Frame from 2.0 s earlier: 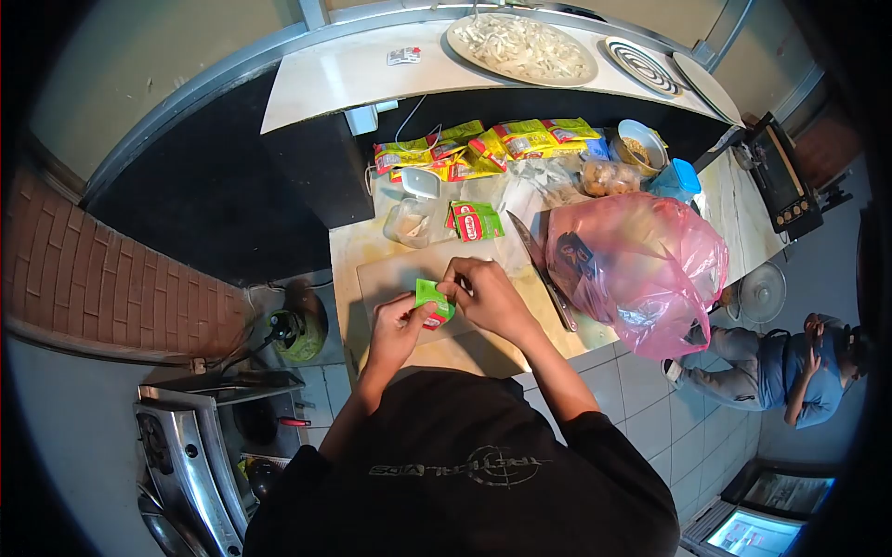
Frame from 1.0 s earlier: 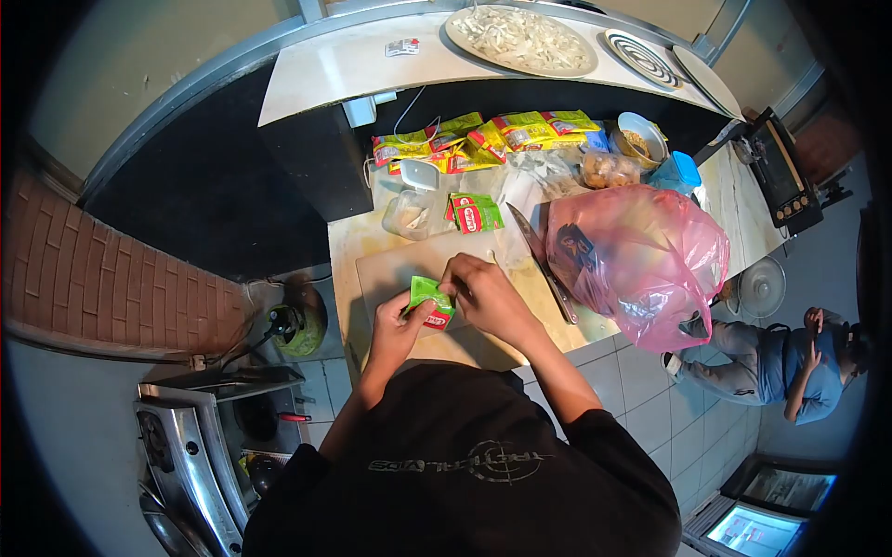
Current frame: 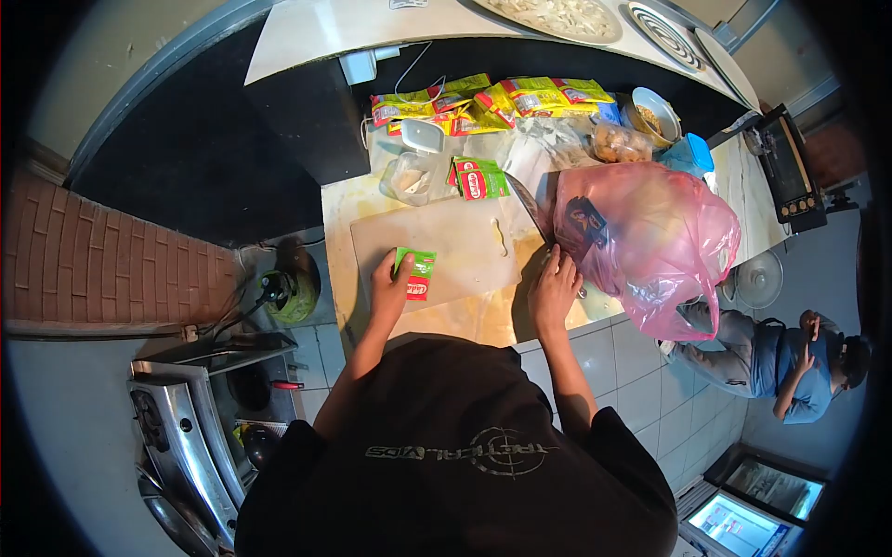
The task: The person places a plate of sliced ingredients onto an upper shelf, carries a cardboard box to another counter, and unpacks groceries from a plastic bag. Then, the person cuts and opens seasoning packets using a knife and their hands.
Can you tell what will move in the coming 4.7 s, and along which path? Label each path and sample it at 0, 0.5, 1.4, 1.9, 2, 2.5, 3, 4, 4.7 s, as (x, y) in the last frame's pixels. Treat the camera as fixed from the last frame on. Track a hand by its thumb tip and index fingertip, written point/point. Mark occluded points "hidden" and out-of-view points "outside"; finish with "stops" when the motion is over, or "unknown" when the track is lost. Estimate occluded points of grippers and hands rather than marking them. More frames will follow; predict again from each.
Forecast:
green and red seasoning packet: (414, 274) (411, 262) (438, 272) (442, 269) (447, 264) (448, 262) (448, 260) (439, 240) (446, 217)
kitchen knife: (539, 228) (545, 241) (490, 298) (485, 301) (483, 302) (483, 298) (480, 296) (468, 283) (469, 267)
left hand: (411, 255)/(411, 258) (406, 248)/(394, 238) (429, 252)/(423, 247) (427, 247)/(426, 242) (428, 249)/(426, 245) (429, 246)/(427, 246) (425, 249)/(425, 249) (413, 241)/(418, 234) (426, 244)/(406, 221)
right hand: (544, 268)/(556, 245) (560, 282)/(565, 274) (515, 350)/(526, 344) (512, 349)/(525, 339) (510, 349)/(522, 338) (509, 344)/(520, 337) (505, 342)/(515, 332) (498, 328)/(501, 315) (492, 316)/(505, 308)

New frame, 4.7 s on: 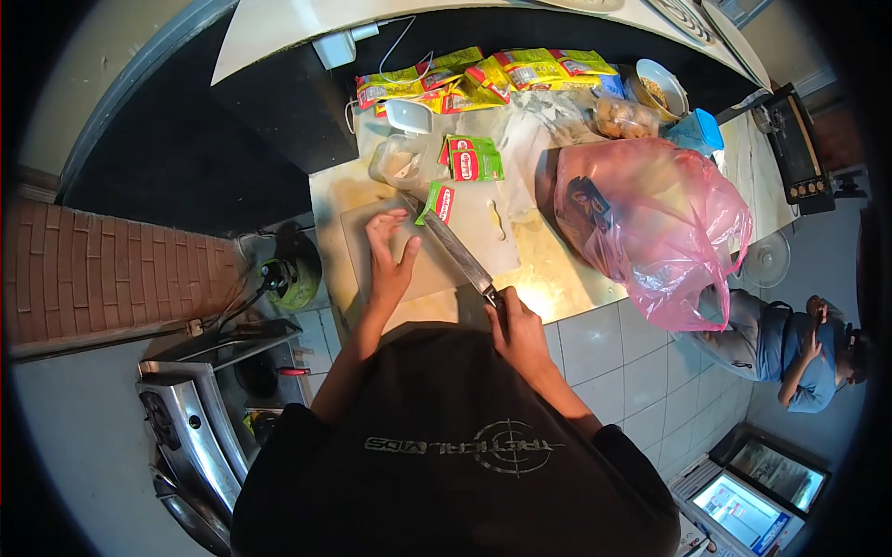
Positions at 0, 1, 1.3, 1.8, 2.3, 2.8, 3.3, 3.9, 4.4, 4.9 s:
green and red seasoning packet: (438, 203) (412, 236) (428, 240) (452, 262) (415, 267) (424, 243) (441, 249) (369, 270) (391, 248) (380, 248)
kitchen knife: (461, 259) (447, 267) (452, 262) (448, 243) (511, 224) (467, 221) stops
clear plastic container with white flip lid: (400, 160) (400, 160) (400, 160) (400, 160) (400, 160) (400, 160) (400, 160) (400, 160) (400, 160) (372, 155)
left hand: (417, 232)/(395, 209) (402, 239)/(407, 238) (418, 240)/(421, 242) (435, 260)/(444, 253) (407, 258)/(404, 267) (412, 247)/(414, 233) (439, 257)/(439, 241) (367, 269)/(372, 260) (390, 240)/(386, 236) (380, 245)/(375, 238)
right hand: (489, 306)/(503, 298) (484, 314)/(494, 308) (487, 310)/(497, 304) (489, 297)/(495, 289) (531, 268)/(541, 264) (467, 243)/(479, 246) (447, 247)/(446, 255) (537, 201)/(532, 190) (469, 203)/(466, 175) (410, 163)/(402, 155)

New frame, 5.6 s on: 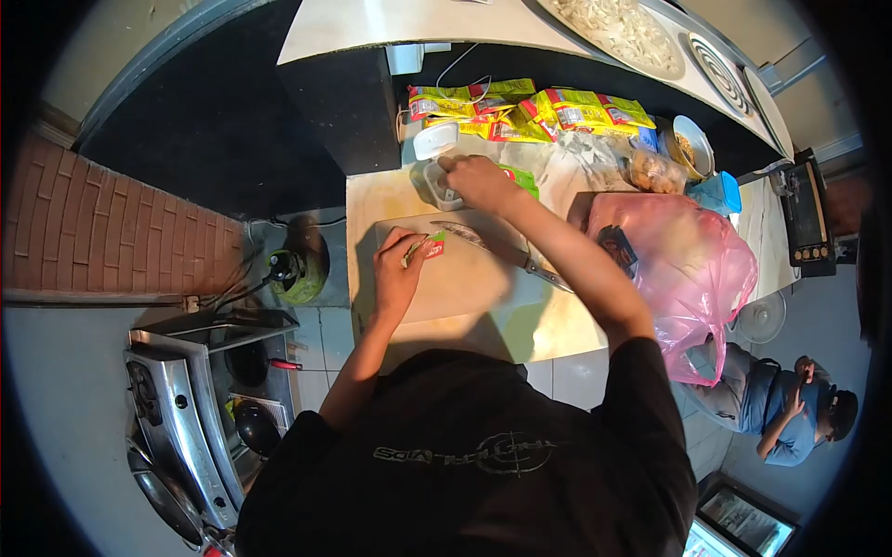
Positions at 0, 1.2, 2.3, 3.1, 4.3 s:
green and red seasoning packet: (429, 248) (399, 256) (423, 248) (459, 275) (441, 259)
small white plastic spoon: hidden (425, 171) (504, 227) stops
left hand: (428, 242)/(424, 234) (397, 246)/(391, 243) (425, 252)/(420, 241) (454, 268)/(453, 256) (438, 265)/(434, 261)
right hand: (459, 177)/(449, 177) (452, 173)/(447, 165) (460, 253)/(456, 258) (468, 261)/(471, 256) (455, 269)/(463, 259)

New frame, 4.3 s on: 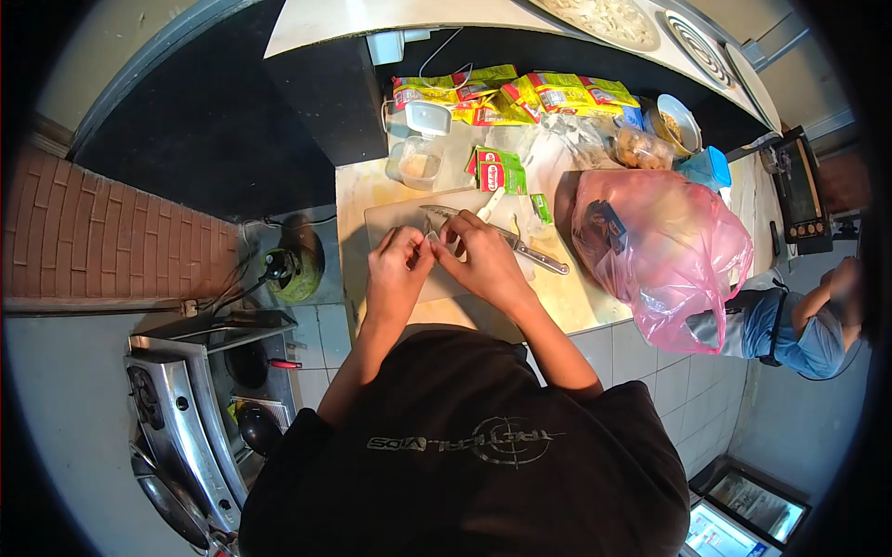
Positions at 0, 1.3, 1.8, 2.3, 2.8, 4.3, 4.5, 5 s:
green and red seasoning packet: (428, 237) (441, 249) (430, 242) (451, 219) (476, 173) (432, 161) stops
left hand: (426, 243)/(421, 239) (445, 267)/(444, 231) (448, 256)/(431, 215) (425, 213)/(392, 169) (434, 189)/(417, 131) (416, 169)/(389, 137) (417, 156)/(412, 138) (418, 157)/(419, 150)
right hand: (442, 245)/(450, 235) (447, 249)/(453, 238) (454, 229)/(451, 232) (465, 220)/(458, 218) (487, 175)/(484, 175) (448, 156)/(443, 149) (443, 157)/(438, 149) (454, 154)/(446, 149)

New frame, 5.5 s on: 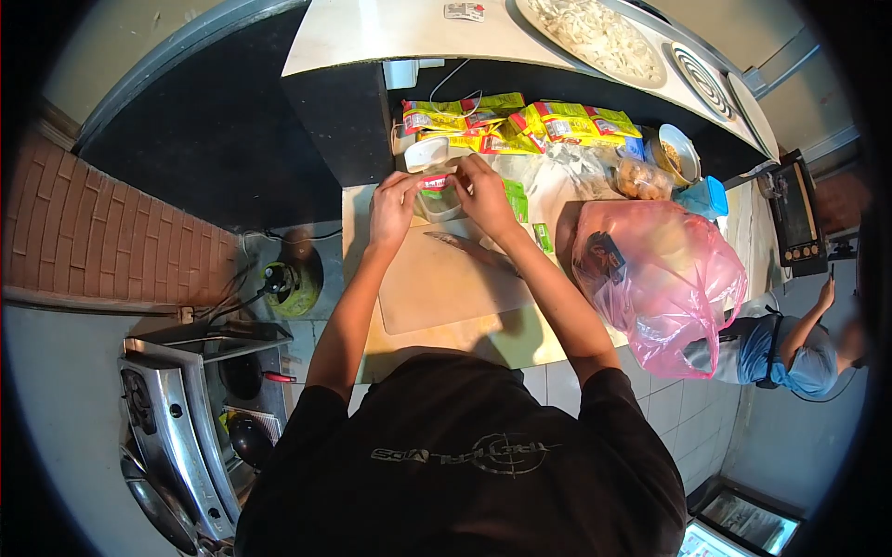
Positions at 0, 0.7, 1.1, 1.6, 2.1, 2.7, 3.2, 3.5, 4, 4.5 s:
green and red seasoning packet: (435, 185) (443, 185) (439, 187) (438, 187) (437, 188) (470, 173) (455, 191) (450, 188) (440, 186) (441, 183)
left hand: (419, 180)/(422, 174) (430, 190)/(429, 181) (428, 190)/(428, 181) (426, 189)/(426, 181) (426, 188)/(425, 182) (425, 196)/(408, 173) (471, 206)/(451, 157) (469, 208)/(439, 152) (431, 180)/(433, 169) (429, 178)/(430, 169)
right hand: (454, 178)/(455, 166) (450, 185)/(470, 150) (449, 188)/(458, 149) (451, 190)/(456, 150) (457, 185)/(454, 166) (484, 180)/(478, 171) (472, 206)/(460, 190) (471, 195)/(465, 184) (463, 186)/(454, 171) (458, 189)/(456, 147)

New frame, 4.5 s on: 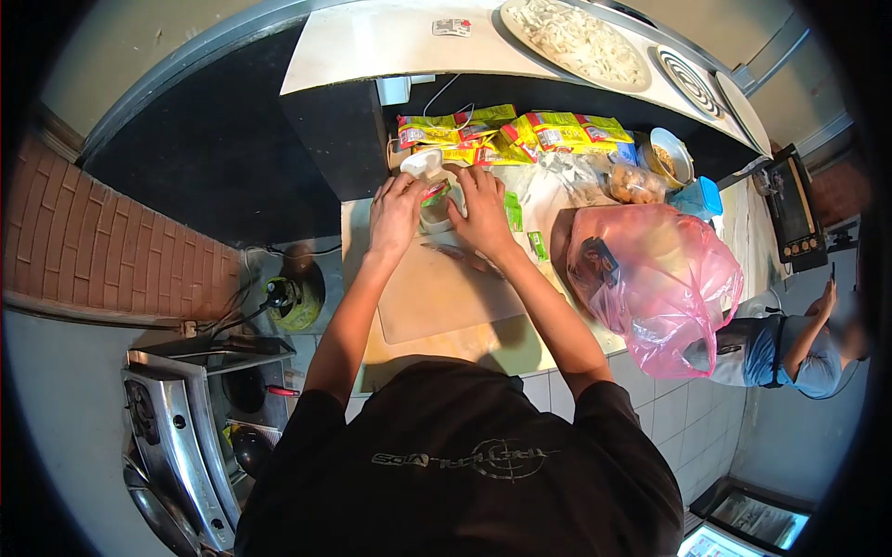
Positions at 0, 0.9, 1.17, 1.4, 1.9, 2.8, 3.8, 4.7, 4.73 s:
green and red seasoning packet: (435, 195) (441, 277) (441, 277) (441, 277) (441, 277) (466, 321) (457, 277) stops
small green strip of seasoning packet: (538, 245) (538, 245) (536, 241) (529, 241) (525, 273) (517, 308) (491, 289) (496, 297) (496, 296)
left hand: (424, 190)/(424, 181) (404, 292)/(392, 273) (411, 285)/(401, 264) (418, 276)/(429, 251) (425, 287)/(451, 269) (467, 308)/(465, 294) (449, 268)/(458, 262) stops
right hand: (451, 200)/(448, 159) (479, 268)/(481, 256) (537, 246)/(542, 230) (538, 248)/(542, 229) (520, 276)/(520, 271) (518, 317)/(521, 298) (510, 290)/(511, 292) (512, 297)/(514, 295) (512, 297)/(514, 295)

